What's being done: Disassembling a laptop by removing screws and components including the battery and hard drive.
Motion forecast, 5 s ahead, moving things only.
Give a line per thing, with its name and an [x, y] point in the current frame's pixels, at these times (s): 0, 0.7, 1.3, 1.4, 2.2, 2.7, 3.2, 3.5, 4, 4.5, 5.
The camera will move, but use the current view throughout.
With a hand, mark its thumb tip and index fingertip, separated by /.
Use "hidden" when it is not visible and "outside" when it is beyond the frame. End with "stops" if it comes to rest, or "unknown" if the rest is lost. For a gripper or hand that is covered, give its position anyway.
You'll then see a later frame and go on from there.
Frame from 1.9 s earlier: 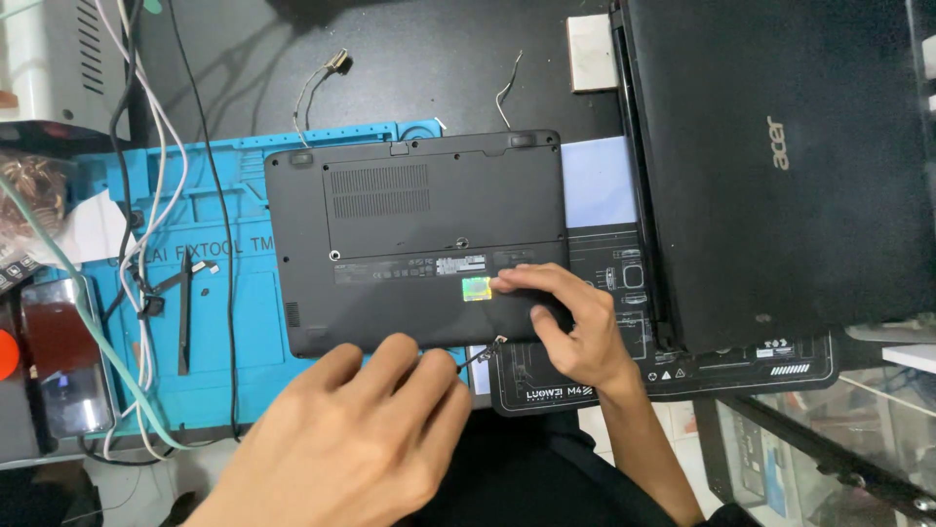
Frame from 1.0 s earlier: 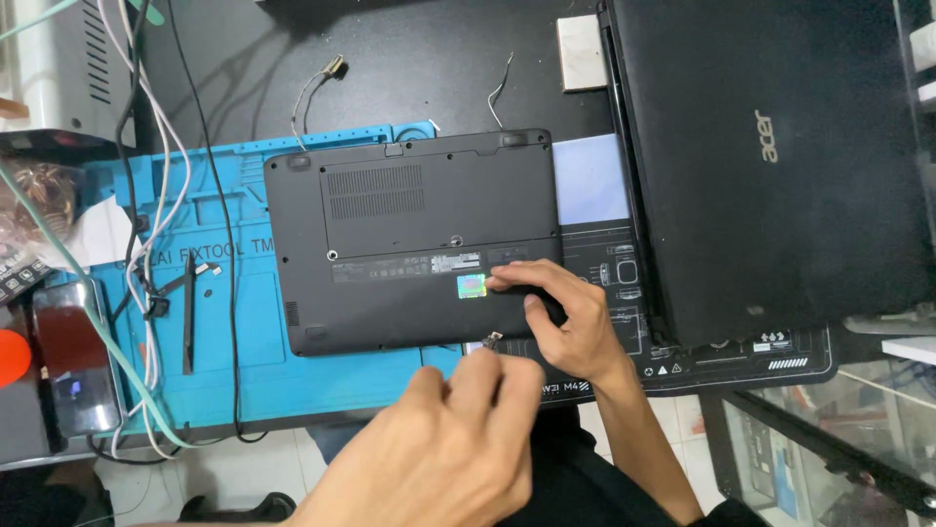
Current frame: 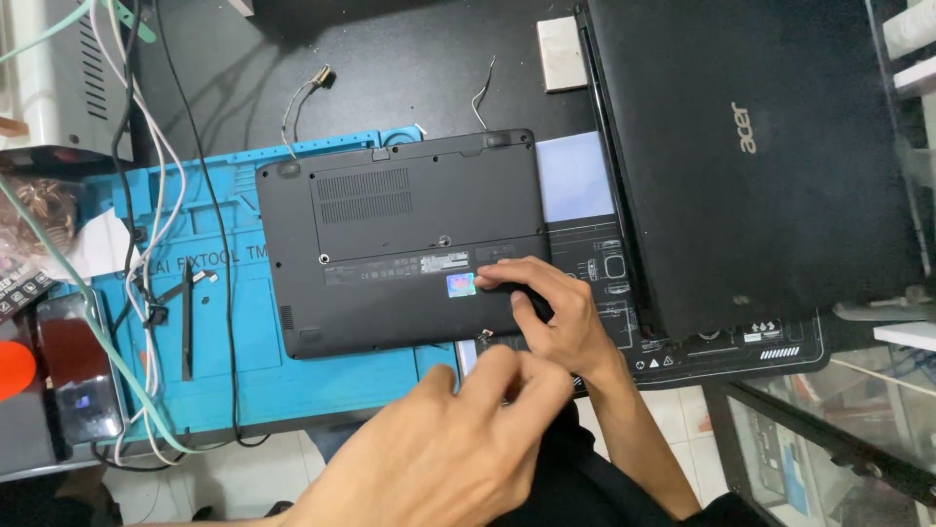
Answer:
left hand: [516, 436]/[488, 401] [470, 404]/[445, 371] [484, 425]/[452, 389] [509, 446]/[479, 410] [455, 398]/[426, 385] [470, 389]/[438, 377] [462, 390]/[425, 380] [506, 434]/[474, 402] [503, 438]/[465, 409] [489, 415]/[457, 396] [483, 404]/[453, 392]

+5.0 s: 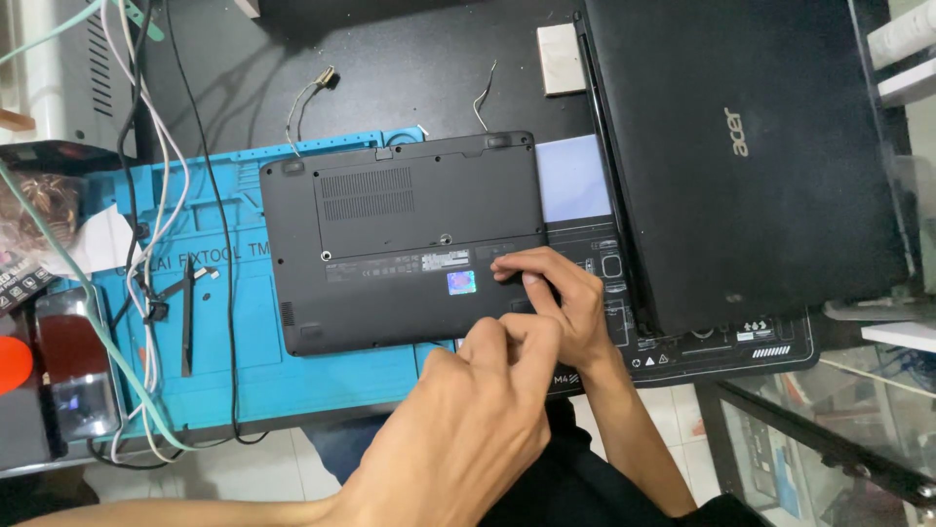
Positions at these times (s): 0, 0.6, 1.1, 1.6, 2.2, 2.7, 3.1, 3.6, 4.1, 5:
red Acer laptop with black underside: [407, 242] [407, 242] [407, 242] [407, 242] [420, 257] [419, 252] [428, 252] [440, 267] [495, 300] [345, 300]
black-handled screwdriver: hidden [227, 269] [157, 305] [163, 294] stops
left hand: [487, 390]/[457, 379] [231, 309]/[210, 318] [217, 310]/[200, 314] [323, 320]/[270, 269] [307, 308]/[248, 256] [310, 303]/[261, 259] [308, 307]/[267, 270] [322, 322]/[274, 275] [389, 325]/[330, 234] [219, 421]/[261, 368]
right hand: [530, 274]/[504, 258] [524, 252]/[523, 215] [484, 264]/[494, 198] [427, 290]/[439, 219] [495, 259]/[559, 191] [539, 265]/[578, 196] [552, 264]/[581, 189] [556, 343]/[580, 232] [593, 436]/[634, 303] outside/[184, 448]

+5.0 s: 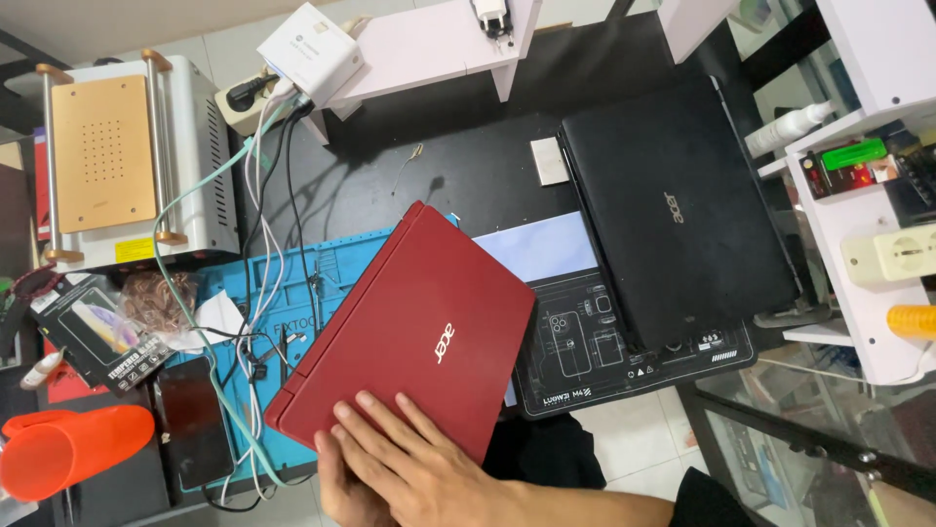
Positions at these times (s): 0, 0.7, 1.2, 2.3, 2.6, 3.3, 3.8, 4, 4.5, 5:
red Acer laptop with black underside: [409, 344] [450, 364] [461, 289] [442, 191] [442, 199] [456, 200] stops
matte dark grey Acer laptop: [674, 209] [674, 209] [674, 209] [674, 209] [674, 209] [676, 244] [665, 252] [654, 277] [481, 237] [432, 217]
left hand: [324, 445]/[348, 404] [322, 370]/[348, 345] [369, 310]/[358, 290] [364, 222]/[341, 196] [382, 222]/[348, 193] [645, 153]/[640, 104] [641, 162]/[610, 142] [603, 194]/[572, 198] [384, 257]/[374, 270] [342, 257]/[330, 270]
right hand: [377, 493]/[346, 432] [549, 319]/[541, 305] [552, 261]/[549, 249] [526, 216]/[549, 170] [717, 415]/[662, 410] [847, 409]/[854, 386] [737, 355]/[769, 347] [744, 352]/[774, 341] [607, 252]/[636, 218] [544, 220]/[576, 170]

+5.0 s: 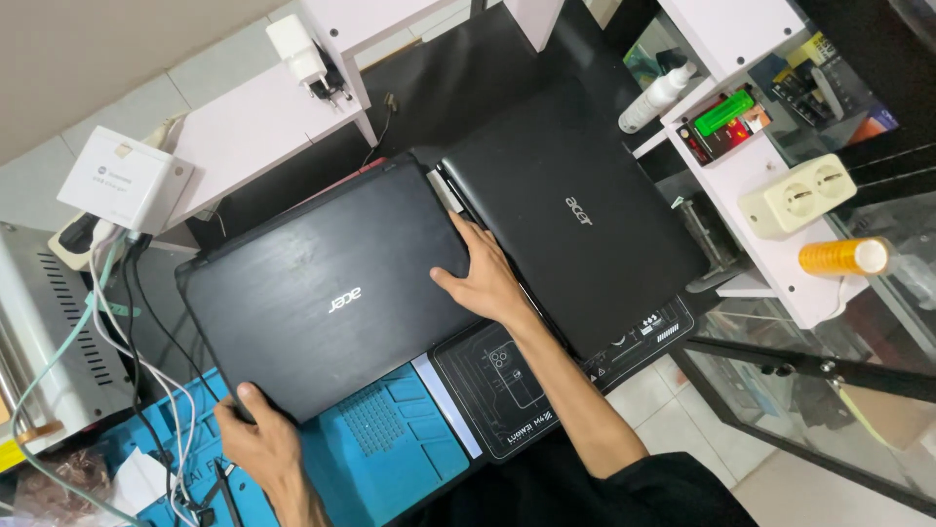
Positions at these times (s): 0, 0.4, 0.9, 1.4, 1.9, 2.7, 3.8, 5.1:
thick glossy black Acer laptop: [579, 212] [579, 212] [591, 222] [581, 235] [576, 260] [438, 447] [420, 449] [432, 421]
left hand: [247, 385]/[245, 397] [274, 369]/[236, 370] [506, 157]/[484, 126] [520, 152]/[482, 149] [474, 208]/[436, 222] outside [234, 464]/[216, 458] [245, 353]/[205, 334]
right hand: [438, 272]/[452, 211] [505, 282]/[519, 237] [652, 328]/[687, 298] [639, 324]/[670, 300] [672, 328]/[695, 303] [513, 414]/[516, 360] [476, 358]/[492, 321] [418, 266]/[424, 225]

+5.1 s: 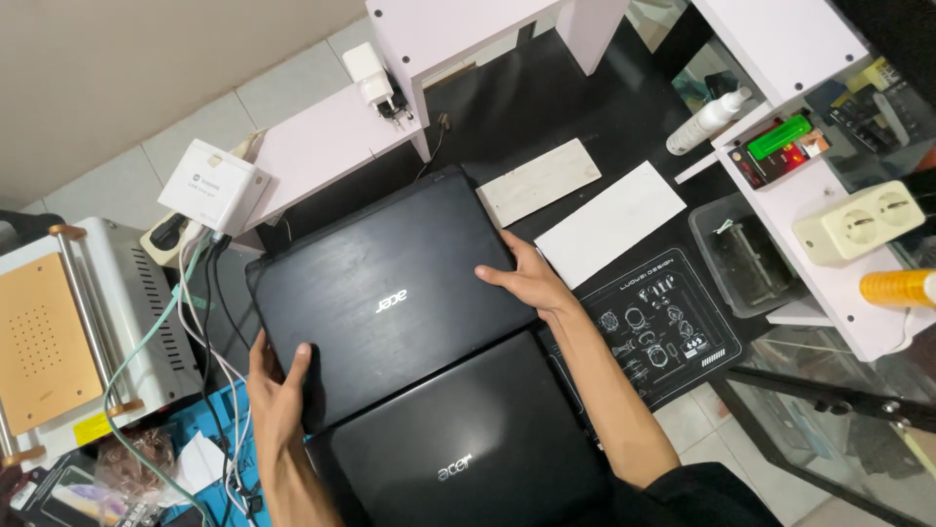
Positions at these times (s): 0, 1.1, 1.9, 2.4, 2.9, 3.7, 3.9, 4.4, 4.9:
matte dark grey Acer laptop: [389, 297] [599, 279] [644, 238] [646, 236] [625, 216] stops
thick glossy black Acer laptop: [456, 461] [456, 461] [456, 461] [456, 461] [456, 461] [472, 435] [475, 436] [463, 392] [457, 359]
left hand: [305, 347]/[268, 327] [537, 223]/[532, 169] [611, 153]/[616, 116] [624, 155]/[618, 113] [478, 247]/[471, 207] [367, 504]/[326, 498] [366, 511]/[322, 500] [349, 462]/[307, 451] [343, 417]/[305, 405]
right hand: [476, 275]/[481, 235] [669, 358]/[699, 334] [689, 334]/[716, 319] [699, 338]/[716, 318] [654, 357]/[669, 331] [545, 399]/[551, 352] [543, 396]/[549, 348] [531, 342]/[536, 299] [525, 319]/[533, 271]

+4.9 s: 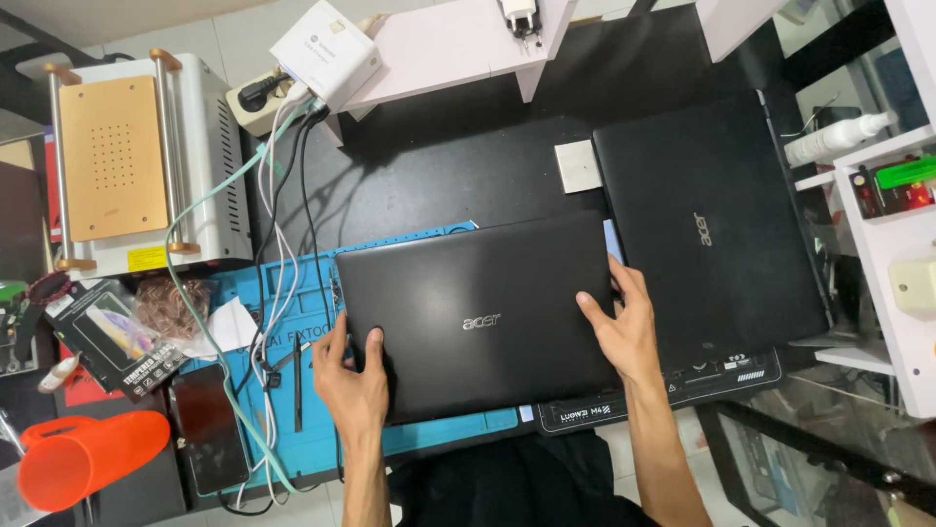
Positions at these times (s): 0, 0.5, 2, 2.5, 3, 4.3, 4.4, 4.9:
thick glossy black Acer laptop: [480, 319] [472, 312] [289, 431] [286, 416] [376, 378] [448, 317] stops
black-handled screwdriver: hidden hidden hidden hidden hidden [323, 330] [323, 330] [315, 350]
left hand: [377, 334]/[342, 312] [366, 336]/[338, 314] outside/[229, 415] unknown
right hand: [578, 297]/[601, 253] [564, 287]/[588, 239] [385, 378]/[394, 315] [373, 333]/[374, 290] [487, 311]/[511, 245] [508, 311]/[525, 259] [482, 354]/[485, 305] [469, 401]/[456, 350]

